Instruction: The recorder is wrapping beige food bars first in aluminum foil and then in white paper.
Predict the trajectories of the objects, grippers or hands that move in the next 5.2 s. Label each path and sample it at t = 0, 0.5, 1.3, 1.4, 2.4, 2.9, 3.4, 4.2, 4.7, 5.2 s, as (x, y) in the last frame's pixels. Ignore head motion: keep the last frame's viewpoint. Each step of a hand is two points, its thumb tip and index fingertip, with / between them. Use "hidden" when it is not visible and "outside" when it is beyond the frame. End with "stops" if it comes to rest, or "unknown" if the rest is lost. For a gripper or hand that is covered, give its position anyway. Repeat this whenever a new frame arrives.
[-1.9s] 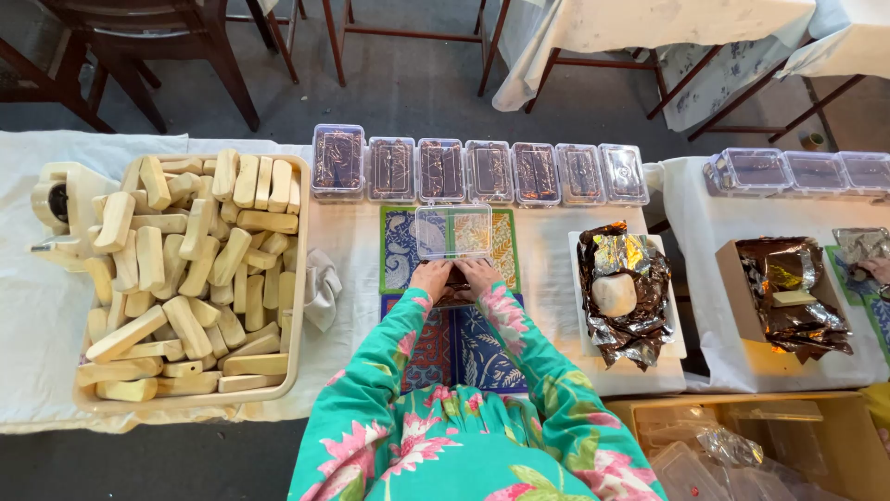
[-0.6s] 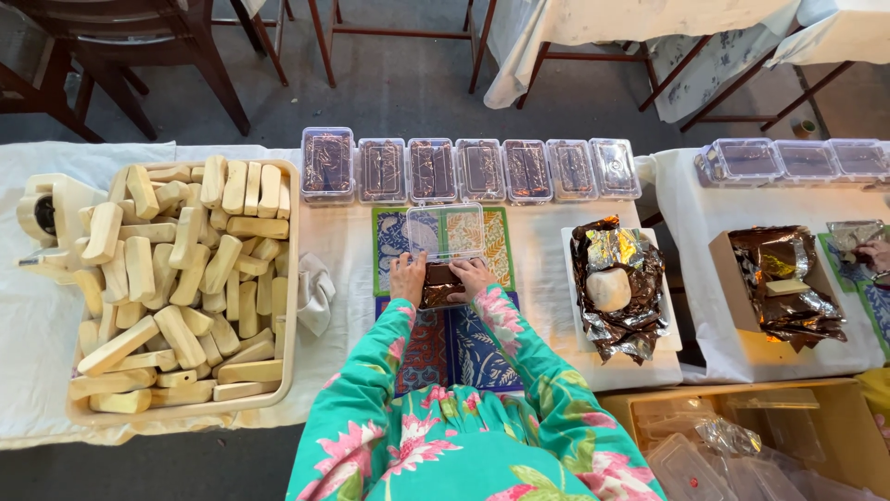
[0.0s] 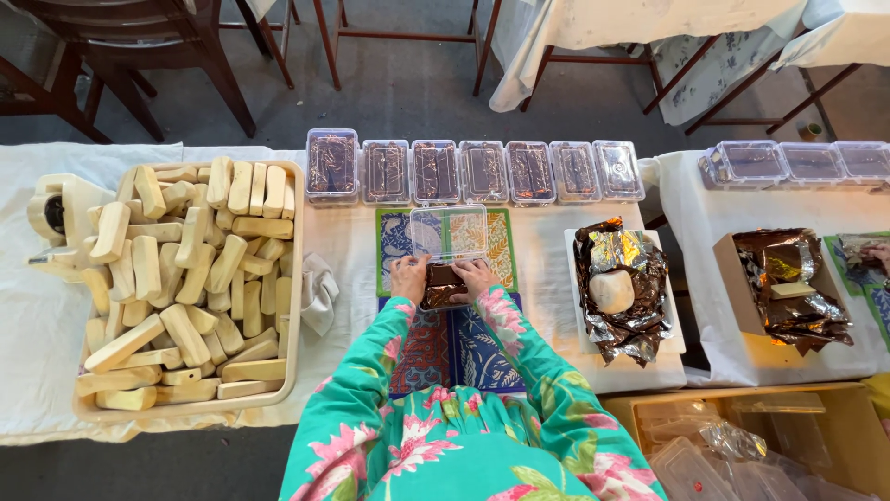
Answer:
left hand: (421, 277)/(430, 254) (414, 262)/(402, 239) (419, 249)/(419, 253) (418, 251)/(418, 250) (425, 289)/(422, 263) (442, 293)/(438, 267) (448, 321)/(446, 270) (446, 317)/(446, 268) (445, 316)/(447, 269) (376, 285)/(362, 264)
right hand: (453, 301)/(453, 263) (452, 300)/(453, 262) (449, 303)/(451, 265) (450, 303)/(452, 264) (476, 290)/(481, 266) (471, 297)/(473, 273) (466, 314)/(472, 274) (475, 308)/(470, 276) stops

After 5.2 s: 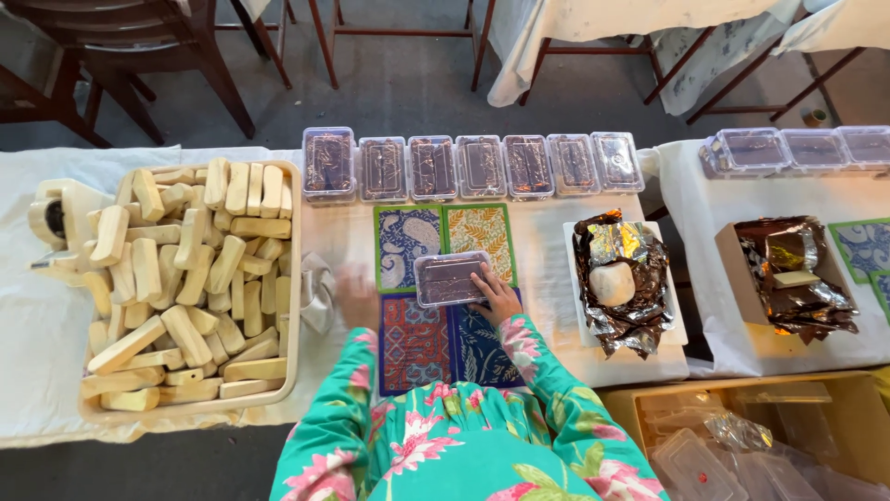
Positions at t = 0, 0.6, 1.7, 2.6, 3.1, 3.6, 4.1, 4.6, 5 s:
clear plastic box with foil-wrapped bars: (453, 278) (452, 283) (452, 283) (449, 281) (451, 275) (460, 292) (447, 262) (457, 292) (451, 260)
white wiping cloth: (316, 292) (386, 270) (448, 287) (480, 277) (469, 264) (485, 281) (475, 281) (489, 269) (468, 279)
left hand: (375, 284)/(361, 263) (374, 275)/(371, 269) (416, 289)/(411, 270) (421, 284)/(413, 268) (450, 280)/(427, 259) (446, 275)/(427, 259) (410, 263)/(384, 255) (443, 282)/(439, 287) (428, 266)/(434, 276)
right hand: (470, 307)/(472, 271) (468, 290)/(481, 256) (437, 306)/(434, 277) (462, 289)/(476, 261) (458, 274)/(460, 248) (471, 276)/(467, 264) (489, 252)/(483, 251) (484, 256)/(484, 250) (470, 269)/(475, 259)

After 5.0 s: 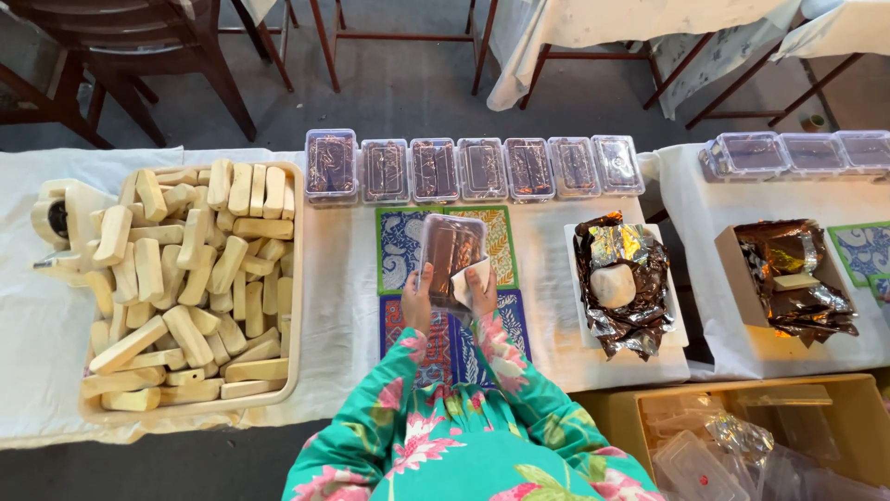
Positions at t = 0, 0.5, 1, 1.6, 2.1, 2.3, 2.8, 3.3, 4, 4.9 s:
clear plastic box with foil-wrapped bars: (453, 262) (459, 288) (456, 274) (459, 273) (432, 277) (432, 275) (459, 283) (459, 296) (453, 276) (436, 232)
white wiping cloth: (470, 281) (493, 281) (453, 280) (498, 267) (449, 287) (439, 291) (475, 265) (483, 289) stops
left hand: (431, 268)/(436, 278) (422, 260)/(425, 254) (414, 263)/(424, 262) (428, 268)/(433, 263) (408, 255)/(443, 256) (415, 266)/(438, 267) (463, 286)/(457, 250) (462, 342)/(469, 294) (428, 277)/(426, 280) (424, 262)/(424, 258)
right hand: (472, 271)/(477, 260) (496, 269)/(488, 279) (427, 311)/(432, 274) (506, 252)/(494, 250) (441, 304)/(450, 275) (432, 314)/(443, 276) (490, 246)/(462, 247) (474, 285)/(471, 267) (473, 270)/(474, 268) (482, 287)/(484, 276)

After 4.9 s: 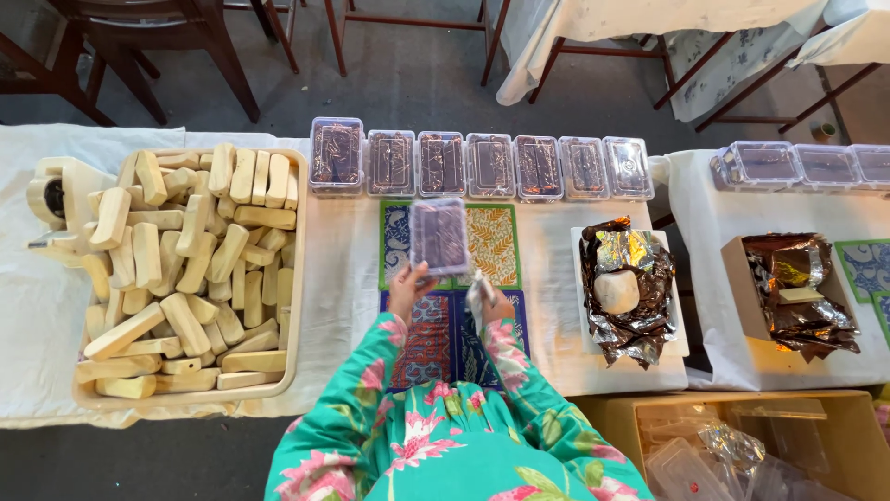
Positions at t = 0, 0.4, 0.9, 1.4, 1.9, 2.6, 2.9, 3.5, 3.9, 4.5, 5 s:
clear plastic box with foil-wrapped bars: (439, 237) (395, 172) (392, 151) (389, 142) (385, 155) stops
white wiping cloth: (478, 296) (469, 301) (468, 292) (467, 293) (467, 295) (455, 306) (481, 303) (468, 307) (467, 307) (447, 302) (473, 277)
beige food bar: (185, 324) (185, 324) (185, 324) (185, 324) (185, 324) (185, 324) (185, 324) (170, 335) (170, 330) (409, 276) (470, 274)
left hand: (426, 266)/(426, 262) (389, 196)/(386, 194) (394, 194)/(404, 173) (387, 179)/(398, 160) (416, 221)/(398, 179) (433, 305)/(430, 297) (261, 282)/(239, 266) (206, 317)/(144, 294) (204, 311)/(173, 303) (385, 259)/(379, 251) (301, 270)/(294, 259)
right hand: (483, 294)/(486, 282) (470, 316)/(468, 289) (466, 308)/(468, 281) (466, 309)/(467, 281) (468, 311)/(467, 283) (478, 291)/(457, 295) (496, 292)/(467, 293) (530, 304)/(494, 304) (493, 280)/(460, 282) (474, 287)/(448, 291) (478, 262)/(476, 258)

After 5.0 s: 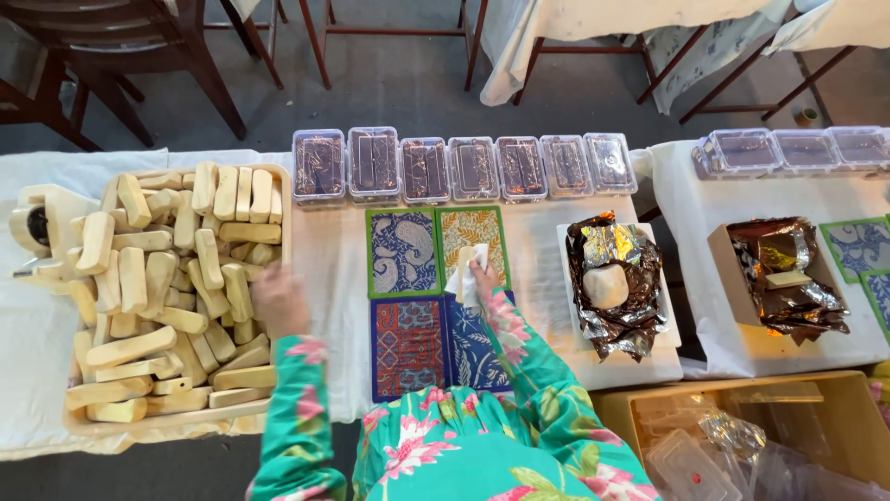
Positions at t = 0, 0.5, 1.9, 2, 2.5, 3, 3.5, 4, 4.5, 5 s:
beige food bar: (464, 271) (442, 281) stops
beige food bar: hidden (214, 312) (428, 267) (438, 271) (469, 284) (442, 263) (469, 275) (459, 274) (449, 248) (436, 262)
left hand: (297, 277)/(289, 266) (240, 311)/(215, 297) (432, 276)/(406, 238) (429, 274)/(430, 257) (469, 304)/(435, 257) (426, 263)/(421, 243) (470, 300)/(437, 257) (464, 307)/(432, 256) (430, 269)/(423, 247) (423, 271)/(416, 261)
right hand: (473, 259)/(470, 255) (465, 277)/(459, 278) (450, 271)/(447, 268) (465, 255)/(465, 252) (473, 256)/(462, 262) (460, 253)/(461, 250) (481, 249)/(463, 257) (472, 260)/(453, 258) (470, 254)/(467, 262) (481, 247)/(465, 247)

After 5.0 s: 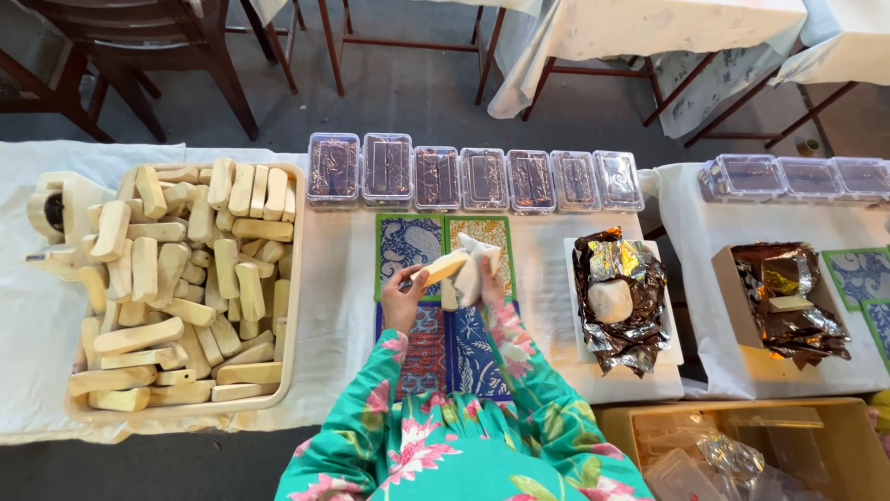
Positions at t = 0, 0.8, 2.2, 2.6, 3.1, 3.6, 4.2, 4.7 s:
white wiping cloth: (473, 267) (464, 293) (485, 262) (460, 285) (456, 275) (452, 275) (478, 294) (483, 286)
beige food bar: (441, 269) (441, 271) (475, 295) (450, 277) (424, 295) (418, 313) (466, 300) (458, 291)
left hand: (428, 276)/(422, 266) (452, 301)/(426, 249) (466, 317)/(463, 299) (469, 318)/(432, 265) (413, 294)/(405, 279) (409, 295)/(405, 280) (457, 303)/(454, 280) (450, 295)/(435, 279)
right hand: (487, 256)/(470, 256) (464, 283)/(456, 286) (489, 261)/(483, 257) (464, 280)/(452, 278) (458, 275)/(462, 273) (450, 293)/(449, 275) (477, 289)/(473, 289) (497, 275)/(466, 271)

